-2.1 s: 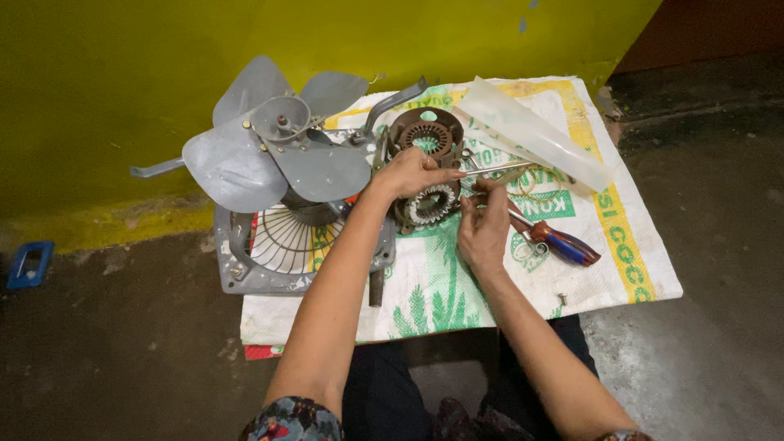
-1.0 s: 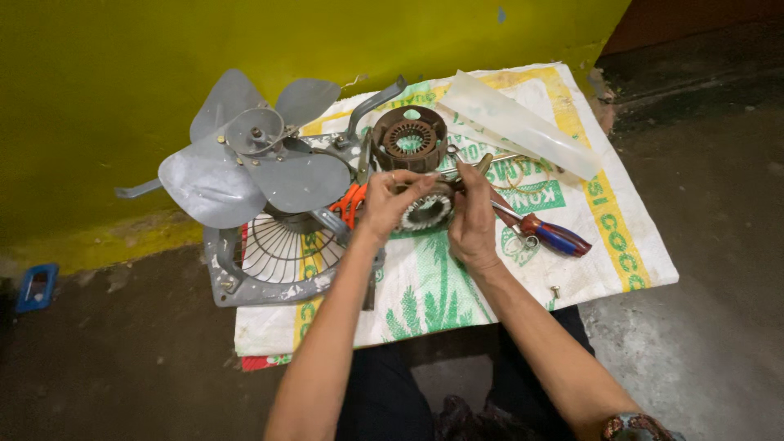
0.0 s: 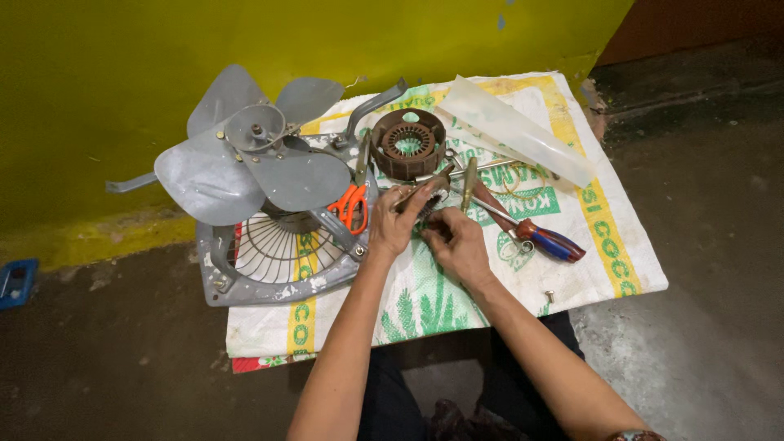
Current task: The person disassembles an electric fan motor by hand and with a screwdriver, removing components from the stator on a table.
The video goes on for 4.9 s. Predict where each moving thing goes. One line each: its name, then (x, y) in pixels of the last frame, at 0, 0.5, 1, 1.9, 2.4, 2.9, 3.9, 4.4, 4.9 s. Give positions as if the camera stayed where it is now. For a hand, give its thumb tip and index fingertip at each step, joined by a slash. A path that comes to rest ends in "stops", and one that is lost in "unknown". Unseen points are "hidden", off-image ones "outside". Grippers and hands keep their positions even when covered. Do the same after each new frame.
right hand: (426, 235)/(431, 223) (427, 229)/(432, 225) (434, 228)/(438, 226) stops

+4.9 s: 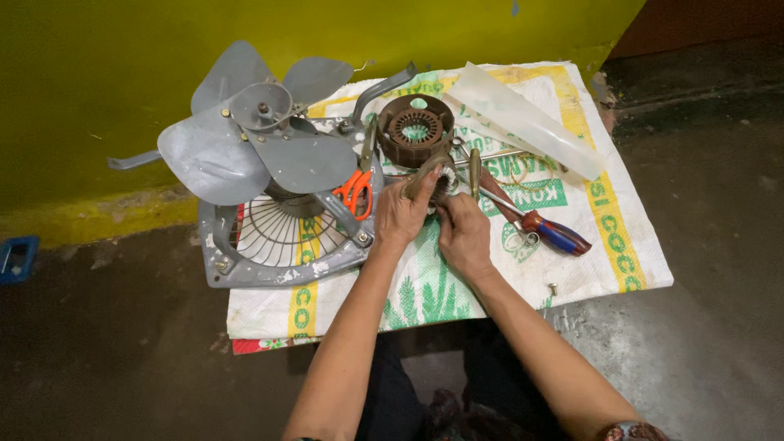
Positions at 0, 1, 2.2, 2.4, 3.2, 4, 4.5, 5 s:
left hand: (437, 172)/(429, 179) (437, 172)/(430, 185) (442, 190)/(431, 188) (439, 190)/(425, 191) (450, 179)/(428, 191) (398, 187)/(379, 159) (433, 222)/(432, 214) (440, 216)/(439, 215)
right hand: (444, 211)/(439, 203) (455, 225)/(436, 203) (445, 229)/(436, 202) (435, 228)/(435, 199) (431, 220)/(439, 194) (424, 210)/(432, 187) (442, 219)/(440, 197) (442, 228)/(446, 221)

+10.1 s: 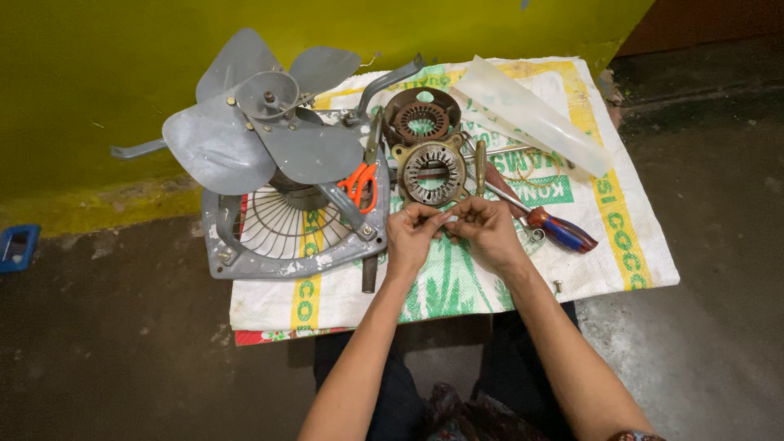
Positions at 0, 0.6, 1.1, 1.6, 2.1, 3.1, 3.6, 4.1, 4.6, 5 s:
right hand: (448, 224)/(447, 217) (452, 226)/(457, 208) (451, 228)/(457, 208) (449, 229)/(457, 201) (452, 224)/(461, 198) (458, 226)/(455, 218) (440, 228)/(445, 209) (449, 222)/(451, 220) stops

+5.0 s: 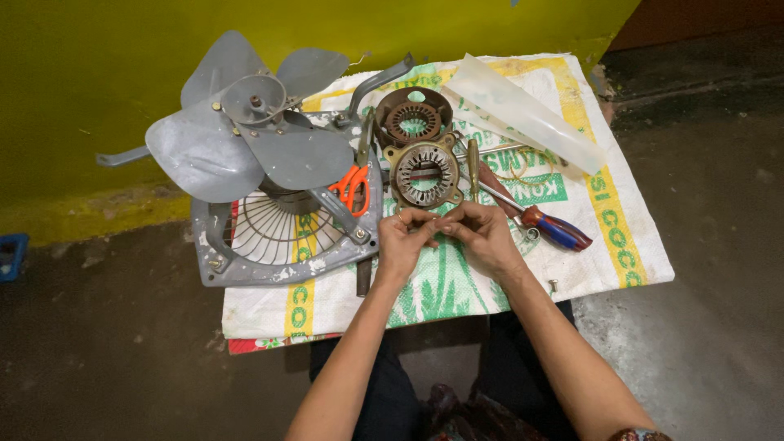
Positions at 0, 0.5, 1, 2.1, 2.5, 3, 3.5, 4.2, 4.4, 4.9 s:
round metal stator with white slot liners: (425, 175) (425, 175) (425, 175) (433, 178) (433, 176) (432, 183) stops
left hand: (439, 222)/(437, 218) (441, 221)/(439, 215) (436, 216)/(437, 209) (452, 161)/(436, 138) (455, 164)/(431, 161) (472, 164)/(431, 155) (474, 160)/(443, 162) stops
right hand: (444, 225)/(442, 226) (443, 223)/(443, 224) (441, 232)/(441, 217) (443, 216)/(444, 212) (444, 213)/(446, 210) (441, 218)/(444, 216) (437, 223)/(442, 223) (437, 214)/(442, 218) (441, 215)/(443, 219) (433, 220)/(434, 219)

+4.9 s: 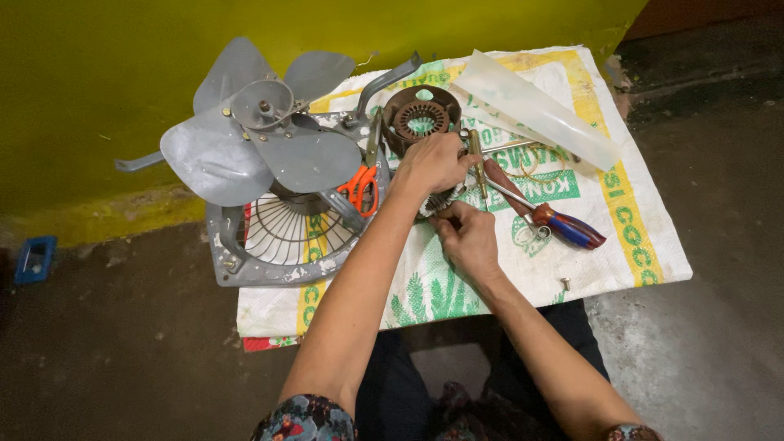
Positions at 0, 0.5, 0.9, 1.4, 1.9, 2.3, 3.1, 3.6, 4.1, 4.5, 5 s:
round metal stator with white slot liners: (440, 190) (439, 192) (439, 194) (438, 194) (435, 194) (435, 192) (435, 193) (433, 197) (426, 200) (419, 196) (423, 193)
left hand: (480, 159)/(451, 162) (481, 160)/(453, 161) (480, 160)/(454, 163) (476, 161)/(452, 162) (475, 162)/(450, 164) (475, 160)/(449, 162) (473, 162)/(449, 161) (469, 163)/(448, 165) (468, 172)/(441, 179) (450, 167)/(436, 174) (447, 170)/(449, 168)
right hand: (439, 222)/(441, 221) (439, 218)/(444, 209) (448, 220)/(448, 214) (445, 213)/(454, 206) (434, 220)/(433, 203) (433, 220)/(433, 200) (434, 224)/(439, 214) (431, 222)/(440, 221) (431, 232)/(435, 231) (441, 223)/(467, 189) (436, 219)/(450, 155)

